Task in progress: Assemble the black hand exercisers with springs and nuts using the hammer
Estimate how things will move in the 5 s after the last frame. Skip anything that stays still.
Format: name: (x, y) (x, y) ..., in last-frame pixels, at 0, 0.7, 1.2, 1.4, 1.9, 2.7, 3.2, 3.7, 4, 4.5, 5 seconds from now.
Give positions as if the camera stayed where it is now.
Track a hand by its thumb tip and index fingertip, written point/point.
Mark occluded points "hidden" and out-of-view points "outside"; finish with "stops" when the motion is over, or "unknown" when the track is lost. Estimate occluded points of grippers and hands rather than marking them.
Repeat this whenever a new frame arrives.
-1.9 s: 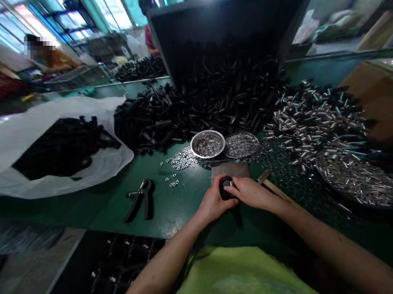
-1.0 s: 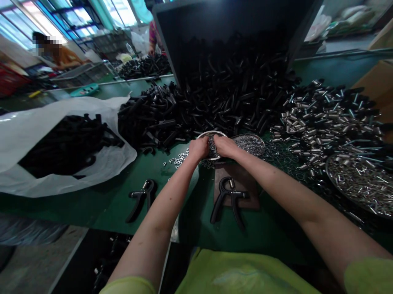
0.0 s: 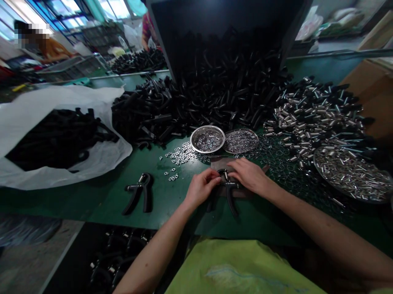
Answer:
black hand gripper: (224, 189) (226, 187) (224, 188) (224, 189) (223, 184) (229, 184) (229, 184) (229, 184) (231, 184) stops
wooden-handled hammer: (266, 169) (263, 174) (266, 202) (253, 195) (288, 194) (267, 168) (267, 168) (267, 168) (267, 168) (267, 168) hidden
left hand: (220, 179)/(221, 178) (224, 184)/(225, 185) (218, 188)/(217, 183) (219, 190)/(219, 182) (228, 190)/(229, 186) (234, 145)/(232, 150) (232, 145)/(230, 147) (231, 145)/(231, 146) (230, 173)/(228, 174) (230, 179)/(229, 180) (230, 180)/(230, 179)
right hand: (231, 173)/(230, 168) (261, 173)/(253, 163) (269, 195)/(261, 189) (250, 197)/(240, 183) (276, 189)/(273, 181) (240, 140)/(240, 141) (238, 163)/(237, 163) (232, 169)/(232, 169) (230, 168)/(230, 168) stops

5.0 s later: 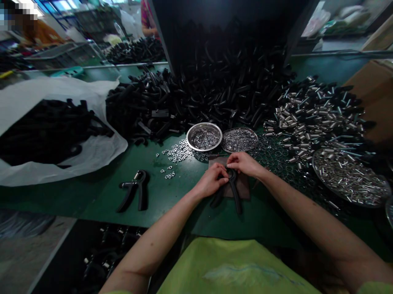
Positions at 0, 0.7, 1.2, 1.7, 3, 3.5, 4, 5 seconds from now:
black hand gripper: (230, 185) (231, 185) (229, 183) (229, 182) (228, 181) (141, 174) (135, 182) (135, 182)
wooden-handled hammer: hidden hidden (284, 191) (259, 176) (265, 179) (282, 195) (277, 189) (289, 199)
left hand: (228, 180)/(228, 179) (227, 179)/(228, 178) (223, 193)/(228, 179) (221, 193)/(227, 180) (222, 191)/(219, 189) (142, 180)/(138, 180) (180, 150)/(179, 145) (232, 111)/(235, 111)
right hand: (227, 166)/(227, 166) (228, 168)/(224, 164) (286, 196)/(286, 192) (258, 180)/(246, 164) (263, 183)/(254, 165) (285, 202)/(280, 188) (278, 177)/(272, 168) (263, 138)/(259, 136)

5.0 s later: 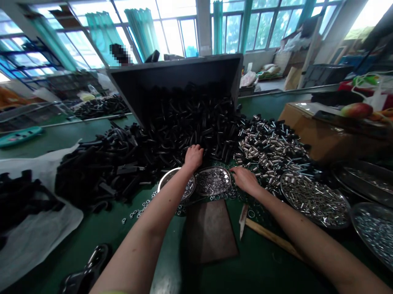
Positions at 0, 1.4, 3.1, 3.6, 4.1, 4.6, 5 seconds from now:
black gripper handle: (198, 149) (159, 222) (209, 288) outside (206, 284) (214, 271) (216, 270)
small metal spring: hidden (215, 238) (218, 262) (210, 255) (207, 257) (218, 242) (213, 235)
left hand: (200, 154)/(204, 152) (151, 224)/(155, 220) (227, 275)/(220, 274) (216, 274)/(213, 276) (199, 248)/(215, 266) (215, 254)/(218, 265) (218, 250)/(220, 263)
right hand: (234, 175)/(231, 172) (217, 233)/(214, 234) (216, 268)/(212, 260) (229, 199)/(232, 201) (213, 265)/(205, 257) (218, 271)/(209, 263) (217, 261)/(209, 247)

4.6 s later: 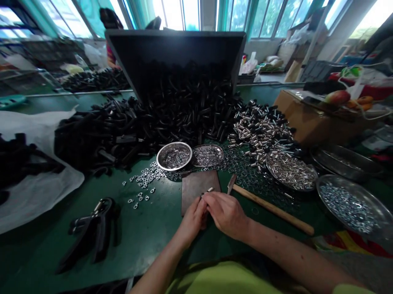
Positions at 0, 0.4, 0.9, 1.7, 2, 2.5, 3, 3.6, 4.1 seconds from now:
black gripper handle: (204, 211) (206, 210) (197, 205) (198, 213) (189, 210) (188, 215) (187, 215) (195, 201) (198, 202)
small metal spring: (209, 190) (206, 188) (202, 185) (190, 187) (180, 189) (180, 192) (180, 190) (198, 186) (202, 188)
adjusting screw with black knob: hidden hidden hidden (197, 196) (193, 197) (194, 204) (194, 203) hidden hidden
left hand: (206, 198)/(208, 209) (209, 196)/(210, 208) (198, 187)/(203, 199) (192, 193)/(195, 196) (186, 194)/(188, 196) (186, 197)/(188, 201) (186, 197)/(188, 199) (199, 207)/(193, 194) (205, 209)/(196, 194)
right hand: (209, 206)/(202, 200) (208, 202)/(202, 192) (250, 127)/(251, 124) (206, 201)/(197, 201) (198, 199)/(193, 198) (197, 203)/(193, 196) (193, 204)/(192, 197) (176, 161)/(176, 163) (168, 156)/(166, 154)

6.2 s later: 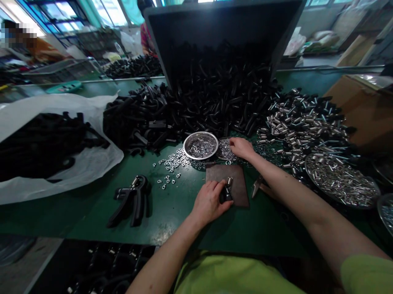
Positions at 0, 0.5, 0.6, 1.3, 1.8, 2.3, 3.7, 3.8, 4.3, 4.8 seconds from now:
wooden-handled hammer: (260, 186) (260, 186) (260, 186) (260, 186) (279, 199) (255, 190) (281, 202) stops
black gripper handle: (224, 194) (213, 197) (213, 199) (219, 189) (224, 193) (223, 192) (243, 208) (243, 207) (237, 206) (236, 222)
black hooked gripper handle: hidden hidden hidden hidden hidden hidden (164, 143) (166, 143) (173, 151) (216, 186)
small metal spring: (230, 181) (215, 176) (216, 176) (226, 180) (233, 182) (232, 183) hidden hidden (235, 178) (232, 182)
left hand: (232, 203)/(227, 183) (204, 177)/(214, 183) (204, 178)/(215, 184) (229, 196)/(226, 180) (230, 204)/(223, 187) (230, 204)/(222, 187) (167, 139)/(164, 136) (168, 138)/(164, 137) (182, 157)/(178, 154) (244, 212)/(231, 190)
right hand: (231, 146)/(229, 146) (229, 172)/(228, 170) (227, 180)/(227, 178) (229, 184)/(225, 182) (269, 199)/(274, 193) (258, 193)/(248, 179) (236, 187)/(235, 188) (237, 186)/(235, 187) (236, 184)/(233, 185) (235, 195)/(231, 196)

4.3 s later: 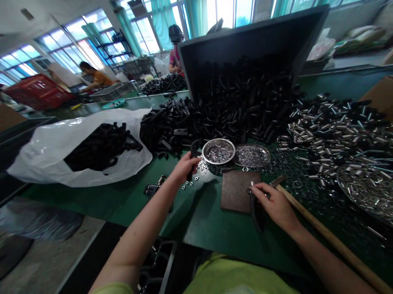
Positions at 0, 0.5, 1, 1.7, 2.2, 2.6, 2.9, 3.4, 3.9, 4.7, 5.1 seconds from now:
black gripper handle: (255, 212) (253, 227) (251, 218) (245, 224) (242, 219) stops
black hooked gripper handle: (193, 155) (233, 190) (231, 197) (233, 197) (226, 204) (226, 204) (226, 204) (226, 204) (226, 204) (231, 191) (231, 191)
small metal spring: (252, 185) (250, 187) (242, 192) (243, 193) (240, 191) stops
left hand: (202, 160)/(199, 158) (261, 216)/(248, 194) (249, 218)/(229, 178) (244, 210)/(237, 184) (215, 154)/(217, 154) (215, 151)/(217, 150) (211, 151)/(209, 152) (215, 167)/(213, 165) (226, 184)/(224, 186) (236, 197)/(236, 198) (232, 205)/(237, 196)
right hand: (254, 189)/(250, 191) (252, 198)/(248, 200) (244, 196)/(240, 205) (238, 196)/(245, 201) (221, 149)/(221, 147) (219, 152)/(222, 150) (221, 155)/(221, 154) (222, 157)/(220, 156) (220, 154)/(220, 152) (237, 184)/(233, 182) (262, 192)/(259, 185)

